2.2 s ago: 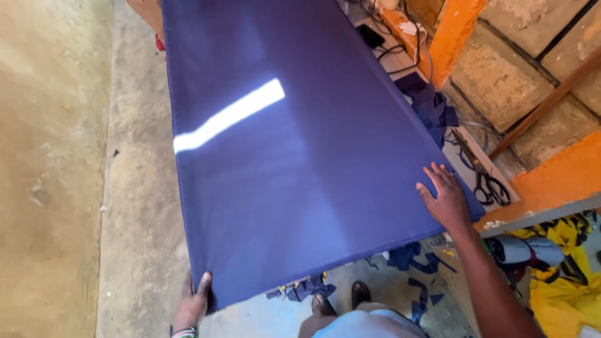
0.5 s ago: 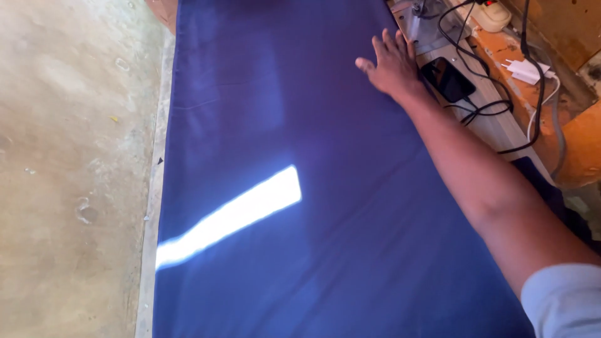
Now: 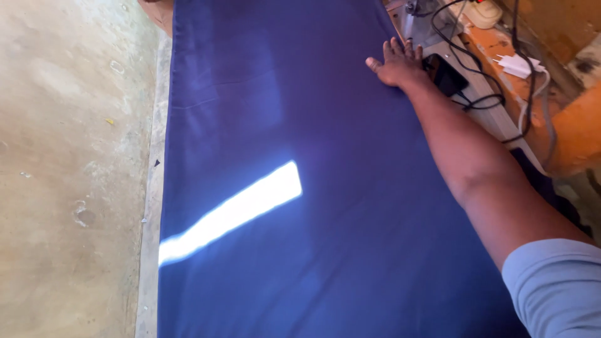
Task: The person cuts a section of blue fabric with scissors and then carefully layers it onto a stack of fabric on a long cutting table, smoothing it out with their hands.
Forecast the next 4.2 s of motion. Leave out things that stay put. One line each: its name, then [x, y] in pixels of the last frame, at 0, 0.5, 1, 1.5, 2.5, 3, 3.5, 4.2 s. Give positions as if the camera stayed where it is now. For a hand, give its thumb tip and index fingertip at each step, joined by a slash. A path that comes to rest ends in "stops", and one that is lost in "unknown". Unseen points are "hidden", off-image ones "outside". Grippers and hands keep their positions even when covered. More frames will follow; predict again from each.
right hand: [368, 60]/[386, 43] [469, 296]/[485, 260] outside outside/[542, 322] outside outside outside outside

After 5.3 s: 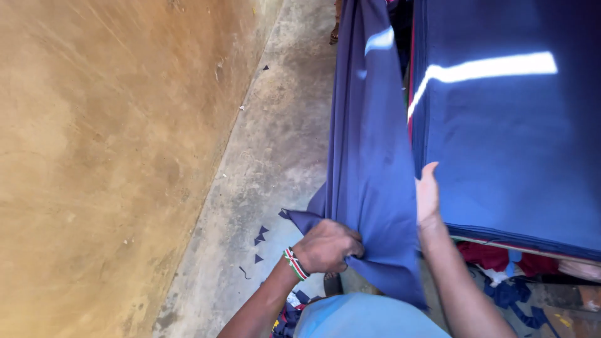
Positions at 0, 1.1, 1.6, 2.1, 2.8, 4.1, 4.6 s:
navy blue fabric sheet: [371, 141] [374, 98] [408, 102] [402, 89] [507, 41] [506, 88] [490, 108]
left hand: [340, 264]/[350, 259] [352, 185]/[356, 186] [339, 179]/[338, 178] [373, 163]/[369, 157] [366, 182]/[372, 179] [367, 208]/[370, 209] [364, 212]/[371, 207]
right hand: [426, 164]/[393, 161] [361, 208]/[366, 213] [388, 201]/[397, 204] [375, 214]/[382, 217] [379, 213]/[383, 212] [380, 218]/[379, 213] [374, 226]/[373, 223]

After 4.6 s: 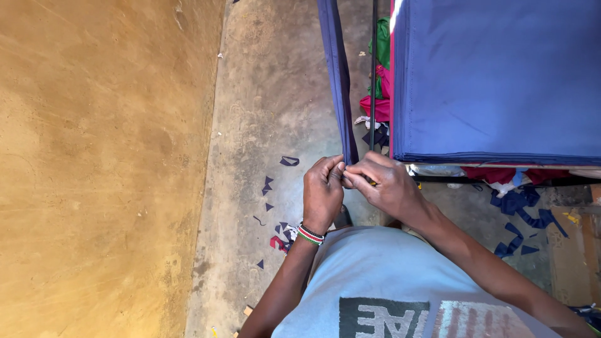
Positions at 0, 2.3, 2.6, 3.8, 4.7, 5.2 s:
navy blue fabric sheet: [338, 80] outside outside outside [573, 26] [583, 14]
left hand: [338, 162]/[346, 155] [208, 99]/[209, 99] [326, 99]/[328, 104] [401, 111]/[397, 115] [395, 129]/[390, 130] outside
right hand: [349, 176]/[347, 174] outside outside outside outside outside

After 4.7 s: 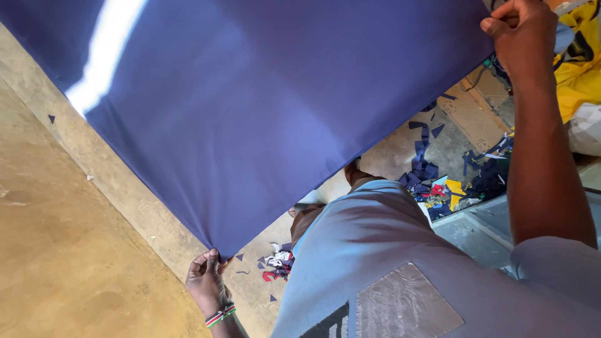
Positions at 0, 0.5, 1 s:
navy blue fabric sheet: [254, 80] [249, 66] [230, 24]
left hand: [213, 251]/[210, 254] [359, 141]/[341, 94] [359, 139]/[376, 104]
right hand: [484, 20]/[492, 19] [484, 14]/[492, 16] outside

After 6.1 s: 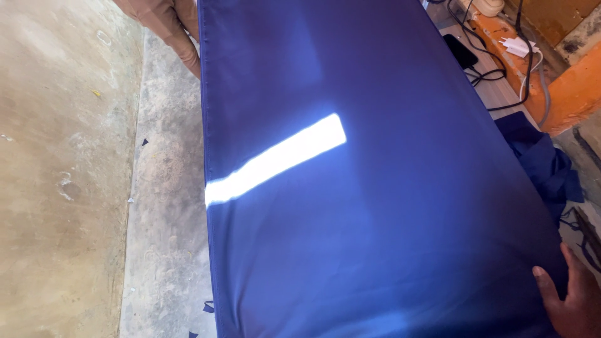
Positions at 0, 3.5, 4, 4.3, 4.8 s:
navy blue fabric sheet: [362, 164] hidden hidden [362, 167] [363, 215]

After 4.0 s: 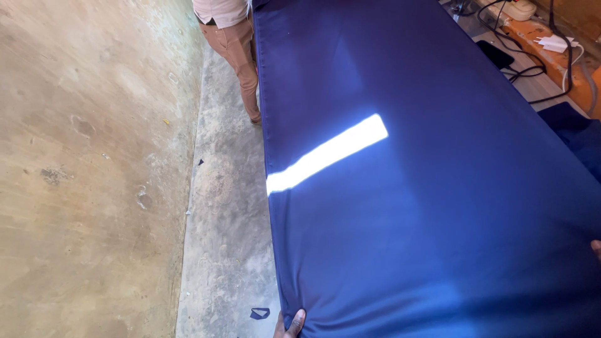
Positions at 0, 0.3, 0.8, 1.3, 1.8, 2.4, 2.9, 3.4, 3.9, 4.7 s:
navy blue fabric sheet: hidden [407, 165] [411, 208] [404, 224] [377, 163] stops

